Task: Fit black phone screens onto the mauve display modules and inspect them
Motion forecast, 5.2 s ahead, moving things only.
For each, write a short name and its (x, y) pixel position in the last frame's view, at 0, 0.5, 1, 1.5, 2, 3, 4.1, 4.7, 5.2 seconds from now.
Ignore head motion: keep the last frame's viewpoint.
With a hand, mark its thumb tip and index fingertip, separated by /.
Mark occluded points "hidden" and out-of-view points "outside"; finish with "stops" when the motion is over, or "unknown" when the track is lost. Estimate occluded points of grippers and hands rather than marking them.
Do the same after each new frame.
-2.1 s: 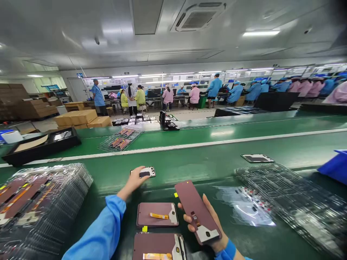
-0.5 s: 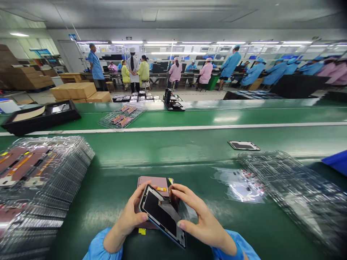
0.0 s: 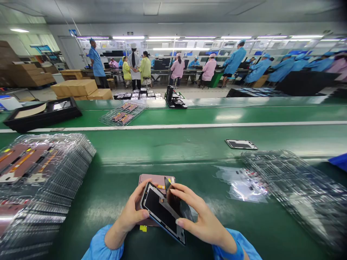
black and silver phone frame: (162, 214) (162, 209) (161, 210) (161, 209) (163, 208) (150, 197) (159, 181) (136, 148) (123, 148)
mauve-backed phone screen: (176, 201) (166, 208) (164, 208) (164, 208) (166, 208) (150, 197) (159, 181) (136, 148) (123, 148)
black and silver phone frame: (241, 144) (241, 144) (241, 144) (241, 144) (241, 144) (241, 144) (241, 144) (241, 144) (187, 141)
mauve-backed phone screen: (149, 220) (149, 220) (149, 220) (149, 220) (149, 220) (149, 220) (149, 220) (157, 212) (162, 212)
left hand: (146, 213)/(151, 181) (156, 222)/(155, 184) (155, 227)/(155, 186) (157, 224)/(156, 185) (158, 227)/(156, 185) (132, 178)/(142, 178) (151, 186)/(156, 184) (128, 141)/(121, 136) (170, 147)/(167, 137)
right hand: (176, 221)/(170, 191) (165, 232)/(161, 199) (166, 230)/(160, 202) (166, 231)/(160, 202) (167, 230)/(160, 202) (169, 206)/(165, 216) (175, 195)/(173, 205) (151, 234)/(150, 211) unknown

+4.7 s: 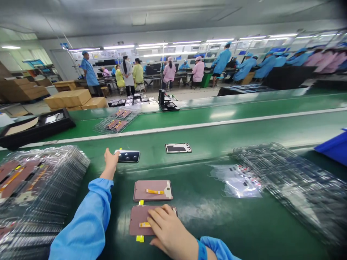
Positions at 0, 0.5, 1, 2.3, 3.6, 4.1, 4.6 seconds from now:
black and silver phone frame: (128, 156) (114, 157) (114, 157) (114, 157) hidden hidden hidden
mauve-backed phone screen: (128, 156) (114, 157) (114, 157) (114, 157) hidden hidden hidden
black and silver phone frame: (178, 148) (173, 146) (144, 152) (149, 219) (146, 213) (148, 210) (153, 207)
mauve-backed phone screen: (152, 220) (154, 219) (158, 216) (163, 208) (152, 212) (152, 209) (155, 208)
left hand: (122, 148)/(115, 144) (165, 151)/(161, 141) (141, 148)/(136, 142) (143, 219)/(147, 188) (148, 226)/(147, 189) (149, 230)/(148, 190) (148, 231)/(148, 190)

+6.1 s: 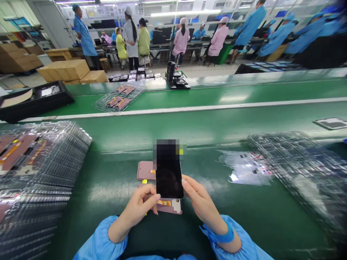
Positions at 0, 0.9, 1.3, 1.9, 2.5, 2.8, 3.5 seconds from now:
black and silver phone frame: (169, 172) (139, 194) (78, 148) stops
mauve-backed phone screen: (169, 172) (139, 194) (78, 148) stops
mauve-backed phone screen: (15, 153) (15, 153) (15, 153) outside (149, 170) (172, 193) (171, 203)
clear protective film: hidden hidden hidden hidden (148, 180) (173, 200) (174, 208)
left hand: (161, 194)/(153, 202) (144, 153)/(147, 149) (113, 122)/(111, 121) (11, 140)/outside (146, 159)/(147, 162) (171, 193)/(176, 183) (173, 193)/(177, 187)
right hand: (182, 181)/(171, 176) (172, 189)/(164, 178) (175, 184)/(168, 174) (175, 186)/(164, 179) (182, 178)/(171, 175) (181, 176)/(175, 175) (178, 180)/(179, 183)

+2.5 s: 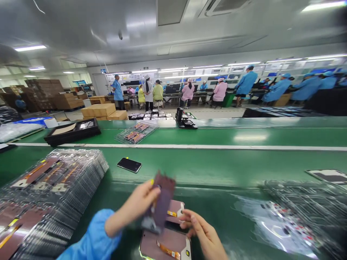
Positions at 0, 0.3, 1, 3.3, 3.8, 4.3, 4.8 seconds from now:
mauve-backed phone screen: (159, 203) (183, 239) (181, 252) hidden (181, 232) (211, 226) (212, 215)
clear protective film: (159, 203) (182, 236) (182, 244) (266, 209) (275, 214) hidden hidden
left hand: (159, 188)/(158, 192) (181, 231)/(187, 224) (183, 233)/(188, 230) unknown
right hand: (192, 217)/(181, 214) (191, 215)/(186, 214) (188, 218)/(189, 223) (286, 205)/(293, 205) (219, 211)/(200, 232) (211, 198)/(189, 207) (214, 194)/(197, 193)

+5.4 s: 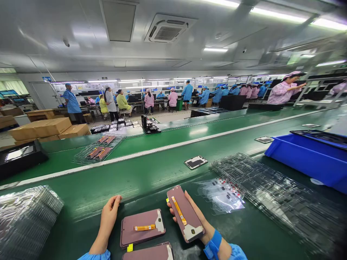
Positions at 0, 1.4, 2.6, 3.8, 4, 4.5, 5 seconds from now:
black and silver phone frame: (196, 162) (196, 162) (196, 162) (196, 162) (196, 162) (148, 176) (123, 180)
left hand: (120, 197)/(122, 199) (122, 198)/(122, 199) (122, 198)/(122, 199) (122, 198)/(123, 199) (122, 195)/(123, 196) (142, 187)/(138, 175) (111, 181)/(105, 174)

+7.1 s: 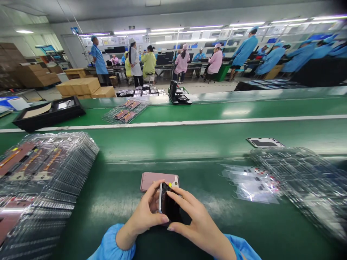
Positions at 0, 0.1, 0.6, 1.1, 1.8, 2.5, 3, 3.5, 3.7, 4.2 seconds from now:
mauve-backed phone screen: (176, 206) (176, 206) (175, 206) (175, 207) (176, 209) (163, 203) (171, 185) (164, 182) (168, 177) (168, 175)
black and silver phone frame: (172, 207) (172, 207) (172, 207) (172, 208) (175, 208) (164, 203) (171, 185) (163, 181) (168, 177) (168, 174)
left hand: (167, 222)/(164, 182) (167, 222)/(164, 182) (168, 220)/(164, 183) (170, 222)/(166, 182) (169, 229)/(166, 184) (146, 178)/(154, 176) (164, 196)/(165, 195) (157, 190)/(159, 191) (165, 201)/(162, 204) (164, 199)/(157, 209)
right hand: (169, 227)/(168, 193) (169, 227)/(168, 193) (168, 229)/(167, 193) (169, 228)/(168, 195) (171, 236)/(169, 196) (177, 201)/(166, 205) (183, 192)/(175, 194) (176, 201)/(168, 195) (179, 199)/(172, 195) (183, 192)/(171, 191)

